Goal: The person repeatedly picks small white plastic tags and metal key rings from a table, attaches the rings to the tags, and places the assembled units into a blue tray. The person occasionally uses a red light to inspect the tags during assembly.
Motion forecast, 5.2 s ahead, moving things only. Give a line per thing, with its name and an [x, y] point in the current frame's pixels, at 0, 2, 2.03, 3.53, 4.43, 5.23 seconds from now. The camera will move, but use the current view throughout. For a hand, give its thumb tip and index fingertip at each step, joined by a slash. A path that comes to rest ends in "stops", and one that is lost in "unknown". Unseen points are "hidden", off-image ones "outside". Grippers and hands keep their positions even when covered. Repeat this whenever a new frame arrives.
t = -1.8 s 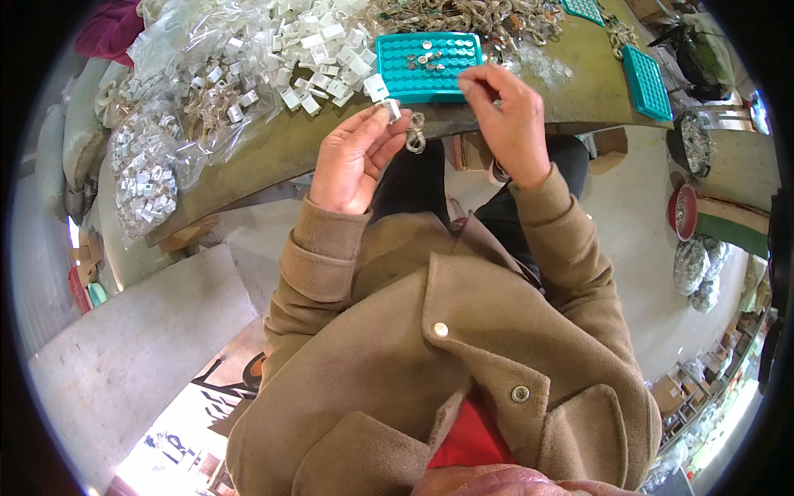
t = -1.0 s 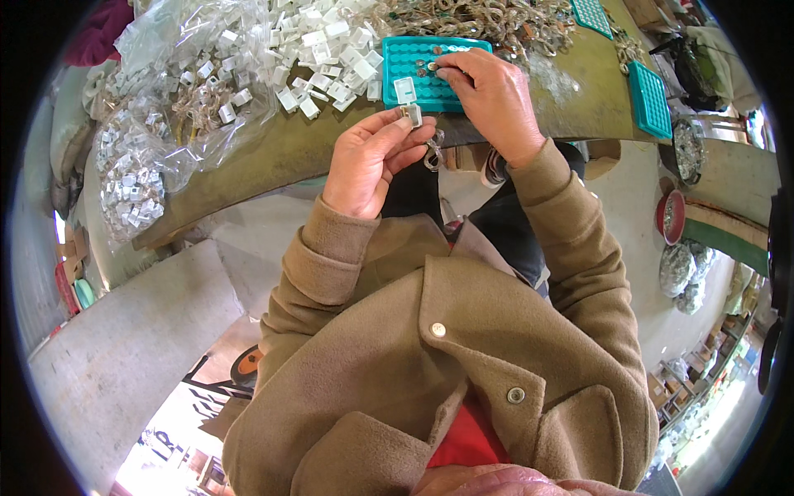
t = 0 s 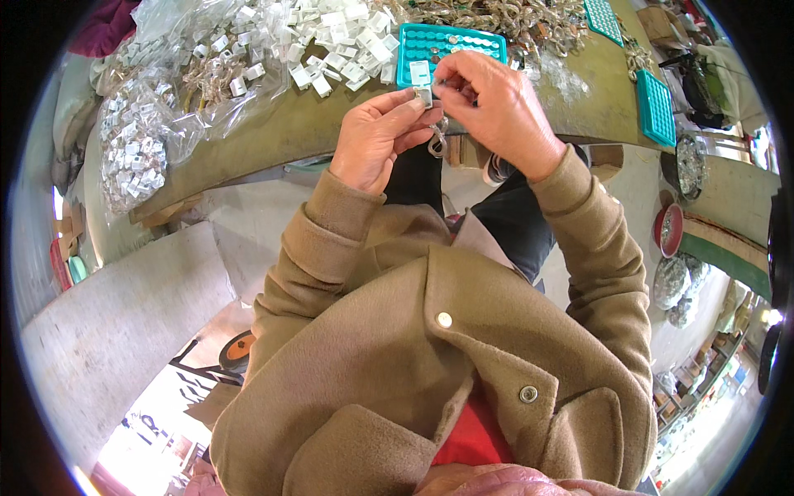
white plastic battery case with coiled LED wire: [423, 93] [384, 100] [383, 100] [435, 131] [455, 156] [467, 146]
left hand: [416, 101]/[425, 93] [394, 116]/[400, 107] [395, 117]/[401, 106] [424, 124]/[430, 138] [457, 168]/[466, 168] [468, 148]/[478, 153]
right hand: [444, 91]/[451, 79] [398, 105]/[390, 97] [399, 105]/[391, 98] [440, 119]/[413, 107] [481, 178]/[477, 145] [533, 128]/[542, 111]

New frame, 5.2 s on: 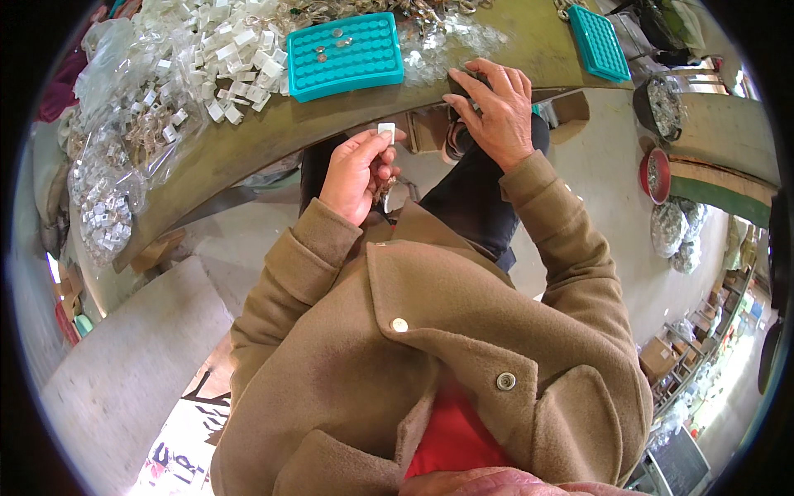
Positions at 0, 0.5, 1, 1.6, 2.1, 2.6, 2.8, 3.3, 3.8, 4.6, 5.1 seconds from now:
white plastic battery case with coiled LED wire: [386, 133] [393, 133] [397, 136] [403, 141] [406, 140] [418, 115] [417, 106] [390, 90] [377, 88] [314, 103] [315, 111]
small clear plastic tab: hidden hidden hidden hidden hidden [458, 53] [459, 51] [405, 77] [385, 67] [327, 88] [324, 99]
left hand: [386, 135]/[399, 136] [392, 135]/[405, 137] [396, 137]/[410, 141] [399, 138]/[414, 144] [393, 133]/[414, 141] [399, 111]/[429, 115] [398, 104]/[426, 106] [375, 91]/[393, 78] [367, 94]/[379, 77] [290, 107]/[315, 103] [294, 113]/[320, 107]
right hand: [454, 96]/[458, 75] [455, 103]/[459, 72] [455, 108]/[452, 77] [462, 100]/[460, 94] [465, 98]/[462, 92] [465, 57]/[462, 42] [470, 50]/[461, 42] [416, 72]/[412, 67] [397, 70]/[388, 58] [344, 81]/[331, 71] [333, 86]/[325, 89]

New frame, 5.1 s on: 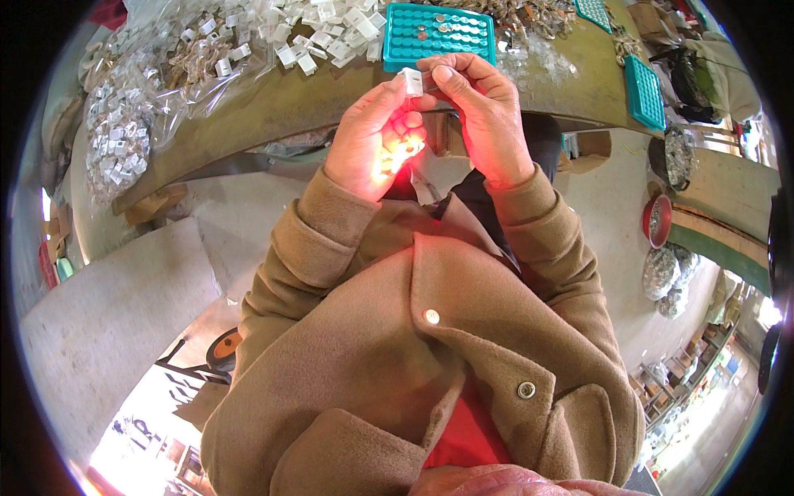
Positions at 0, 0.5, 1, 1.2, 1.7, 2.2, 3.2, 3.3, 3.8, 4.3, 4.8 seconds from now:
coiled LED wire with green circuit board: hidden hidden hidden hidden hidden hidden outside [345, 22] [357, 45] [342, 37] [339, 50]
coiled LED wire with brown circuit board: hidden hidden hidden hidden hidden hidden [323, 18] [321, 43] [346, 68] [342, 87] [330, 112]
left hand: [390, 78]/[414, 81] [399, 86]/[412, 92] [392, 82]/[407, 89] [394, 78]/[404, 83] [195, 51]/[232, 11] [319, 31]/[346, 22] [308, 21]/[332, 15] [310, 20]/[335, 19] [344, 39]/[367, 29] [337, 46]/[352, 49] [340, 51]/[357, 54]
right hand: [441, 65]/[429, 65] [428, 85]/[423, 77] [427, 86]/[423, 79] [421, 82]/[415, 74] outside outside outside outside [385, 15]/[367, 4] [384, 35]/[371, 21] [380, 46]/[374, 30]

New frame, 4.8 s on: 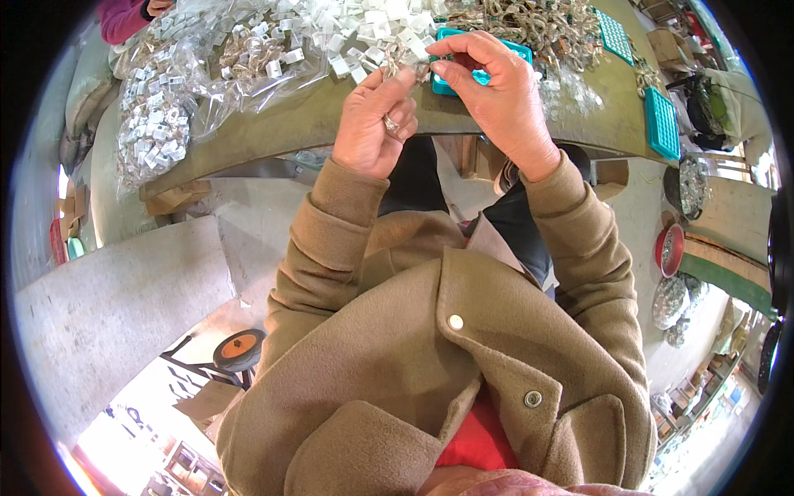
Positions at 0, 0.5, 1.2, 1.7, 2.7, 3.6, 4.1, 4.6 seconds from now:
white hinged plastic battery case: hidden hidden hidden hidden hidden hidden [400, 91] [417, 91]
coiled LED wire with green circuit board: [399, 67] [428, 73] [419, 73] [428, 117] [447, 113] [430, 135] [436, 149] [429, 156]
coiled LED wire with brown circuit board: [391, 124] [404, 132] [387, 99] [382, 99] [370, 100] [363, 91] stops
left hand: [400, 68]/[414, 73] [419, 86]/[424, 76] [404, 94]/[403, 80] [425, 102]/[426, 90] [390, 94]/[395, 86] [339, 75]/[327, 73] [386, 97]/[397, 83] [406, 105]/[407, 81]
right hand: [438, 69]/[434, 53] [435, 72]/[435, 55] [462, 57]/[454, 39] [441, 95]/[434, 74] [477, 83]/[479, 84] [432, 107]/[439, 109] [432, 97]/[428, 102] [432, 108]/[430, 110]

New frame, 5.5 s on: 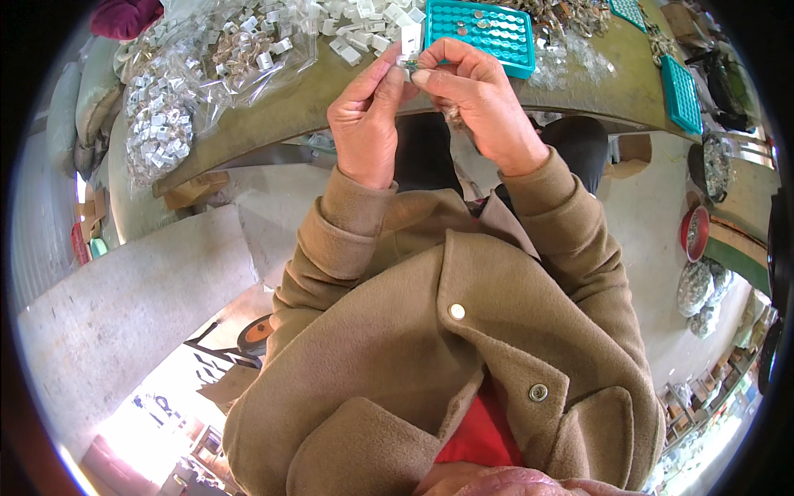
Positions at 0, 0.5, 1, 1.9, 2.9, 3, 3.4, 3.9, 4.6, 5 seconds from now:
white hinged plastic battery case: [408, 57] [407, 70] [395, 68] [392, 65] [435, 62] [435, 62] [438, 58] [449, 65] [457, 74] [457, 69]
coiled LED wire with green circuit board: [453, 114] [460, 116] [465, 106] [418, 117] [451, 106] [450, 106] hidden hidden [462, 121] hidden
silver button cell battery: hidden hidden hidden [463, 33] [465, 34] [462, 33] [435, 57] [445, 70] hidden hidden
silver button cell battery: hidden hidden hidden hidden hidden hidden hidden [481, 21] [484, 26] [466, 60]
left hand: [394, 74]/[393, 46] [400, 73]/[402, 66] [368, 72]/[388, 57] [391, 72]/[399, 70] [423, 74]/[434, 65] [422, 74]/[434, 64] [431, 74]/[440, 64] [439, 78]/[449, 70] [445, 78]/[458, 79] [451, 83]/[462, 75]
right hand: [421, 75]/[419, 76] [427, 81]/[423, 68] [445, 76]/[457, 63] [475, 22]/[472, 18] [468, 34]/[468, 26] [467, 33]/[468, 24] [444, 64]/[447, 50] [461, 73]/[458, 67] [496, 27]/[494, 22] [480, 63]/[469, 52]

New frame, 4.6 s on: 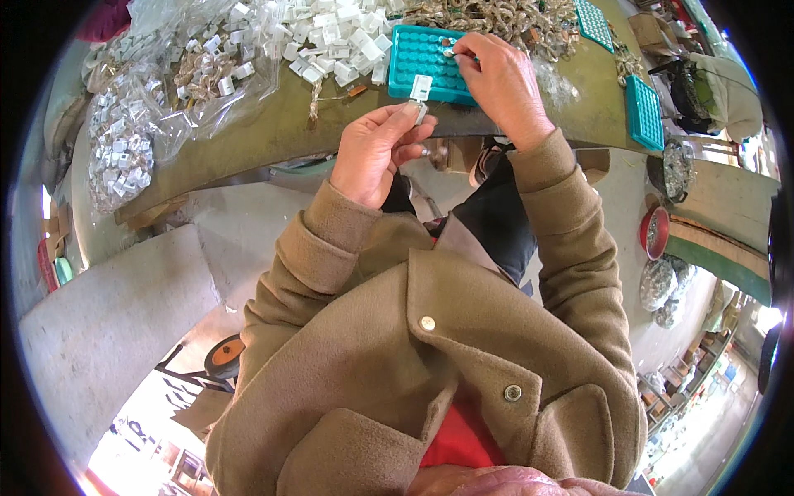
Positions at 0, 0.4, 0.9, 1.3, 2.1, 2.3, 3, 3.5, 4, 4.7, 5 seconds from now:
white hinged plastic battery case: [419, 104] [420, 99] [426, 104] [433, 111] [445, 134] [440, 134] [476, 162] [483, 163] [473, 144] [460, 147] [451, 145]
coiled LED wire with green circuit board: [423, 153] hidden hidden hidden [446, 176] [443, 171] [459, 205] [456, 193] [447, 195] [431, 202] [422, 197]
silver button cell battery: [450, 53] [431, 93] [423, 116] hidden hidden hidden hidden hidden hidden hidden hidden
small clear plastic tab: hidden hidden hidden hidden hidden hidden hidden hidden [522, 140] [468, 145] [458, 140]
left hand: [408, 109]/[420, 109] [413, 115]/[424, 105] [421, 120]/[429, 107] [425, 130]/[428, 107] [425, 135]/[442, 128] [421, 125]/[438, 127] [469, 159]/[480, 161] [477, 154]/[485, 164] [459, 133]/[479, 146] [445, 136]/[456, 153] [439, 134]/[449, 152]
right hand: [462, 54]/[460, 49] [444, 94]/[434, 83] [444, 119]/[436, 110] [439, 119]/[449, 96] [452, 117]/[431, 116] [451, 134]/[429, 116] [486, 174]/[498, 142] [522, 138]/[532, 121] [532, 137]/[529, 131] [475, 144]/[474, 140] [471, 149]/[468, 140]

